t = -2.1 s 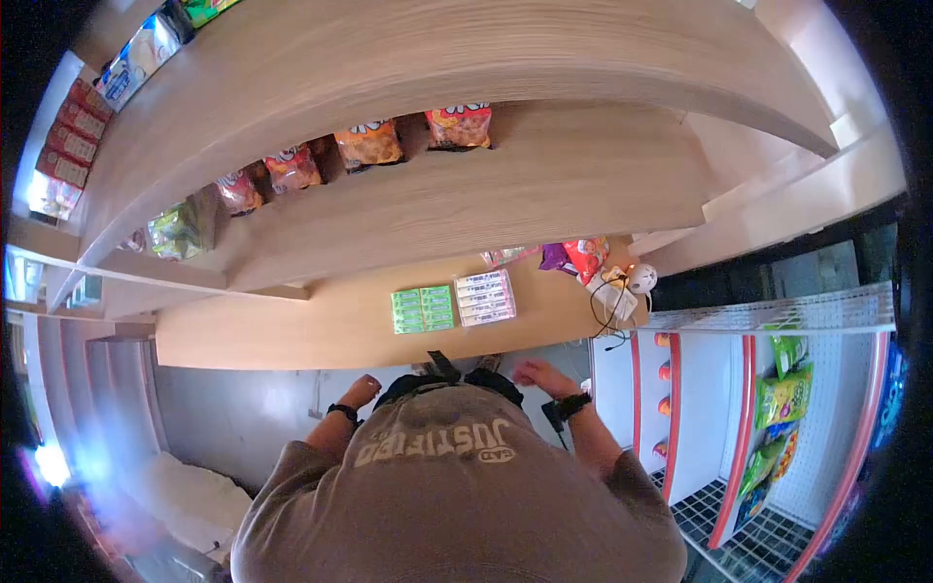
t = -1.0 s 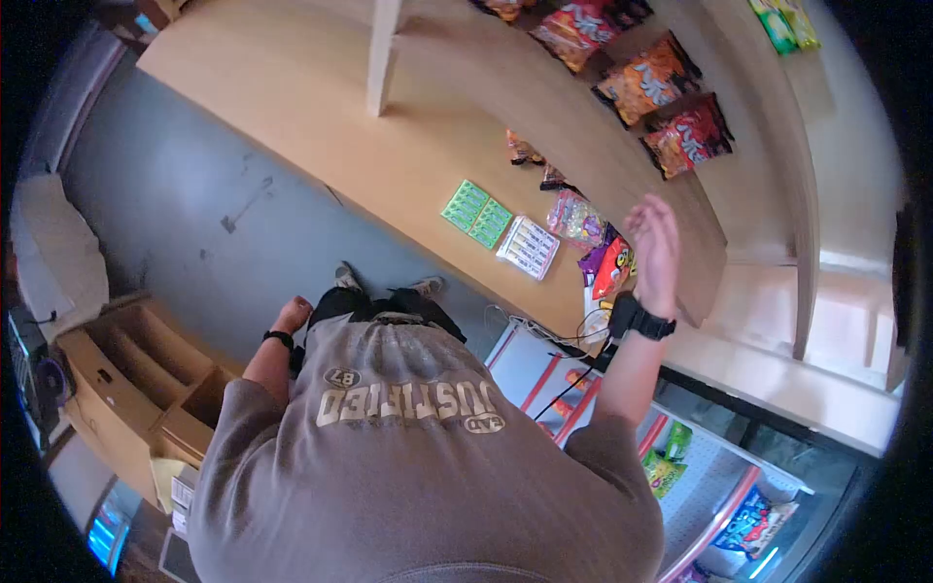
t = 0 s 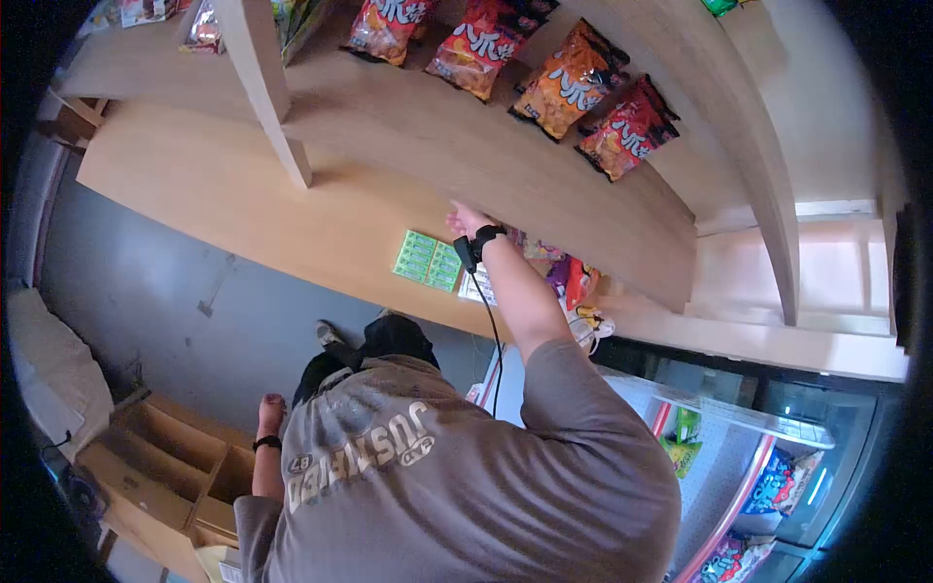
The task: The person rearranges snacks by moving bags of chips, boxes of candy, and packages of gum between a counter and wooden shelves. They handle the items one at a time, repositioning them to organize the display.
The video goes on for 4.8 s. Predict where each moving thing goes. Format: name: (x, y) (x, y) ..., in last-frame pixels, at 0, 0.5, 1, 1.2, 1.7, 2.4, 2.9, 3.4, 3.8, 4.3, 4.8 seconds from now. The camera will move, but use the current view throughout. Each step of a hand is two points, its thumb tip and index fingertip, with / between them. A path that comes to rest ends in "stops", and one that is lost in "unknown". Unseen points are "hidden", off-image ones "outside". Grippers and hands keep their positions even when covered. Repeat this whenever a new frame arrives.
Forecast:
orange snack bag: (363, 218) (363, 218) (363, 218) (363, 218) (363, 218) (363, 218) (363, 218) (363, 218) (363, 218) (363, 218) (359, 240)
red snack bag: (495, 198) (495, 198) (495, 198) (495, 198) hidden hidden (468, 209) (466, 236) stops
left hand: (282, 399)/(281, 399) (284, 381)/(283, 380) (272, 383)/(273, 383) (272, 388)/(272, 386) (274, 396)/(276, 397) (281, 386)/(281, 385) (263, 376)/(264, 376) (275, 333)/(276, 332) (316, 301)/(315, 291) (368, 258)/(362, 268) (343, 261)/(346, 264)
right hand: (452, 200)/(449, 209) (435, 187)/(433, 195) (381, 247)/(380, 251) (418, 240)/(416, 241) (480, 218)/(474, 222) (477, 212)/(474, 212) (466, 220)/(458, 221) (466, 254)/(457, 252) (449, 322)/(440, 322) (477, 395)/(469, 400) (458, 340)/(446, 341)

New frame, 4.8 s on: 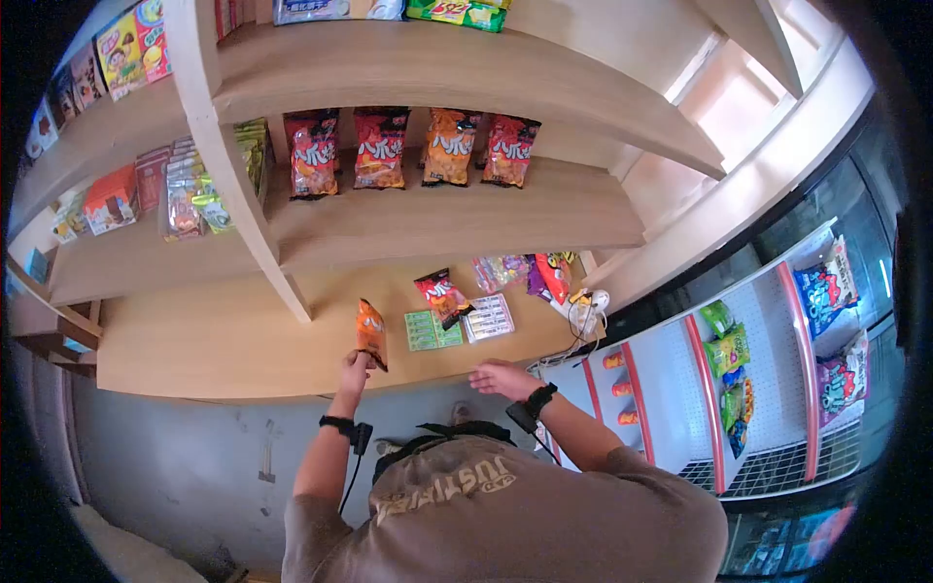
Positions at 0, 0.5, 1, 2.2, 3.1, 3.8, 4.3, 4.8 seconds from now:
orange snack bag: (370, 334) (515, 287) (596, 170) (597, 160) (597, 160) (597, 160) (597, 160) hidden
red snack bag: (443, 297) (443, 297) (443, 297) (449, 292) (540, 303) (603, 167) (586, 169) (580, 166)
left hand: (366, 352)/(370, 355) (502, 345)/(500, 343) (533, 221)/(528, 209) (462, 286)/(432, 293) (537, 316)/(523, 283) (547, 222)/(545, 202) (561, 232)/(564, 210) (583, 174)/(567, 153)
right hand: (482, 363)/(475, 370) (533, 305)/(509, 305) (604, 168)/(597, 159) (602, 211)/(606, 200) (592, 254)/(591, 233) (603, 169)/(599, 159) (591, 171)/(592, 158) (590, 164)/(589, 154)

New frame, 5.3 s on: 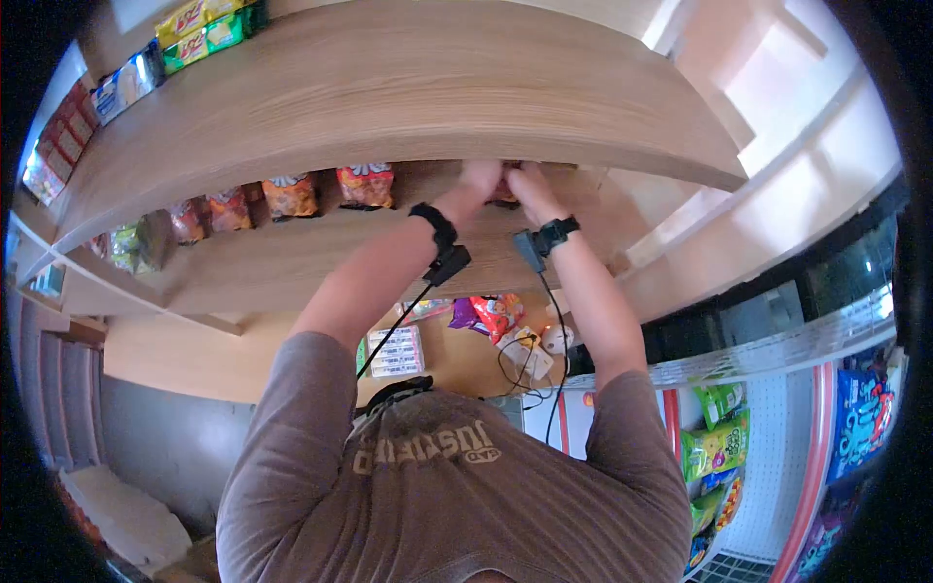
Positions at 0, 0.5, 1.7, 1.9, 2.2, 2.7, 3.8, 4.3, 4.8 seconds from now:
stack of red snack bags: (366, 185) (366, 185) (410, 171) (412, 169) (410, 180) stops
stack of orange snack bags: (290, 195) (290, 195) (290, 195) (290, 195) (290, 195) (312, 183) (320, 185) stops
stack of red snack bags: (229, 210) (229, 210) (229, 210) (229, 210) (229, 210) (229, 210) (247, 188) stops
left hand: (499, 145)/(502, 146) (508, 152)/(498, 142) (407, 160)/(398, 141) (403, 163)/(392, 147) (331, 187)/(305, 169) (288, 159)/(298, 158) (233, 169)/(230, 167) (230, 183)/(216, 175) (197, 195)/(173, 193)
right hand: (504, 168)/(503, 150) (508, 171)/(509, 151) (411, 159)/(413, 144) (413, 165)/(429, 141) (361, 203)/(386, 159) (311, 176)/(309, 162) (228, 213)/(236, 182) (233, 202)/(249, 168) (227, 231)/(253, 187)

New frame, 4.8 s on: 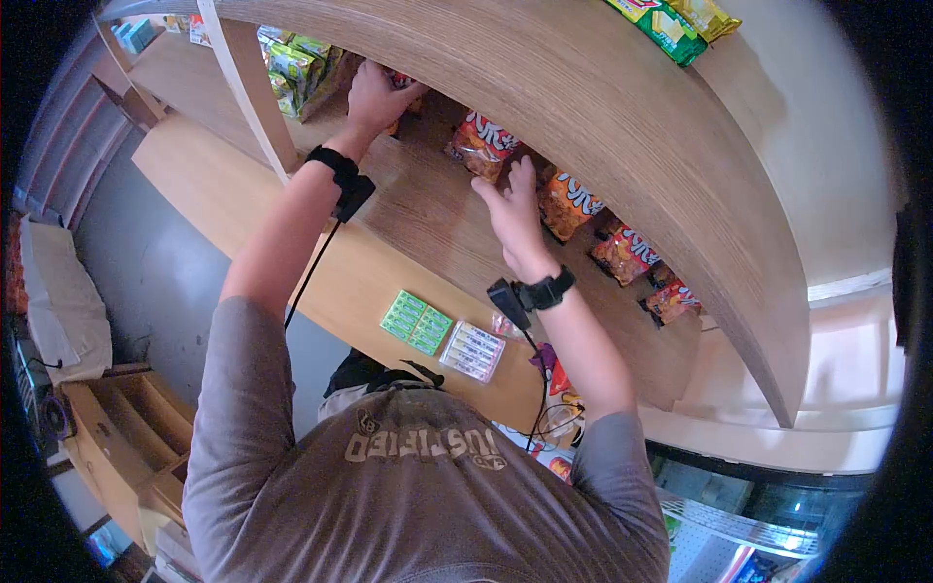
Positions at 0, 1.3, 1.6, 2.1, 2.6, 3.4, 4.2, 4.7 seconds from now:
clear bag of colorful candy: (506, 325) (506, 325) (506, 325) (506, 325) (506, 325) (506, 325) (536, 319) (533, 324)
left hand: (419, 87)/(389, 60) (445, 125)/(413, 79) (405, 268)/(370, 231) (326, 372)/(313, 356) (324, 369)/(322, 362) (464, 349)/(469, 335) (546, 345)/(555, 316) (534, 344)/(548, 319)
right hand: (475, 181)/(518, 153) (667, 290)/(694, 292) (676, 303)/(708, 311) (639, 397)/(641, 386) (480, 426)/(476, 434) (432, 504)/(426, 502) (459, 508)/(453, 505) (474, 497)/(471, 496)

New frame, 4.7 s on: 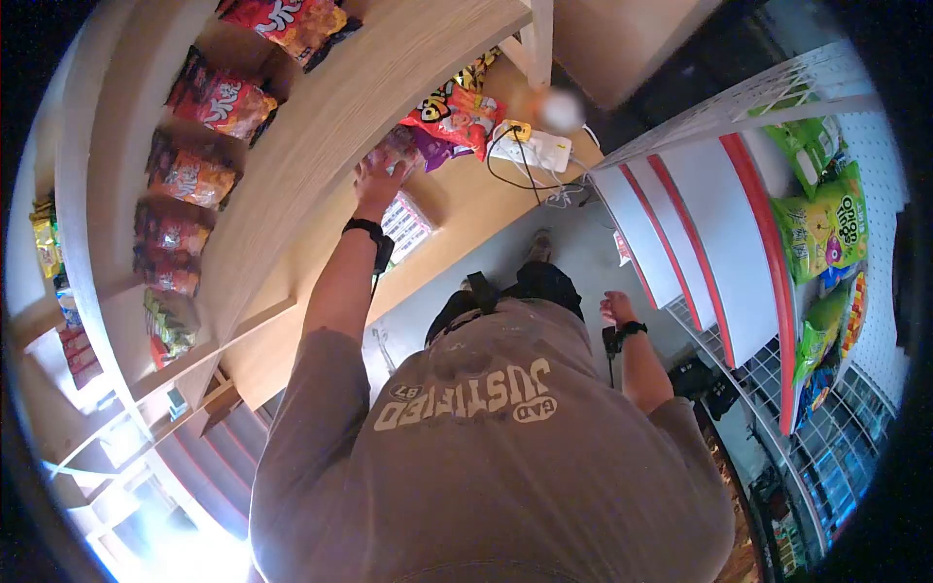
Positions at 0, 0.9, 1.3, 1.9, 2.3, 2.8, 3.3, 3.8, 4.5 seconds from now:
left hand: (404, 165)/(379, 141) (382, 151)/(372, 131) unknown
right hand: (605, 291)/(604, 293) (577, 345)/(573, 350) (565, 362)/(560, 362) (547, 343)/(545, 345) (543, 346)/(541, 348) (555, 328)/(552, 327) (586, 333)/(585, 331) (599, 365)/(596, 373) (565, 340)/(566, 337)

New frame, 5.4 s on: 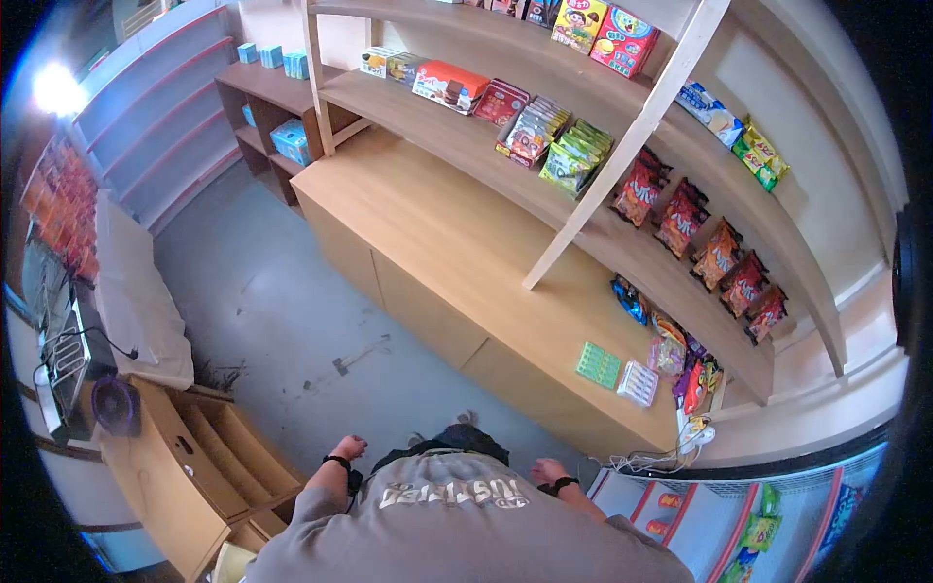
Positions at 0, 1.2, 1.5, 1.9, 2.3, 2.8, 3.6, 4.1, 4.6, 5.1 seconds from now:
left hand: (366, 444)/(365, 445) (382, 272)/(372, 277) (404, 230)/(394, 215) (425, 237)/(420, 220) (426, 238)/(420, 221) stops
right hand: (535, 459)/(533, 462) (543, 334)/(558, 331) (541, 325)/(557, 330) (540, 318)/(557, 324) (540, 319)/(556, 325) (540, 324)/(553, 330) (540, 319)/(557, 327) (541, 320)/(558, 329) (541, 319)/(558, 329) (513, 359)/(521, 366)

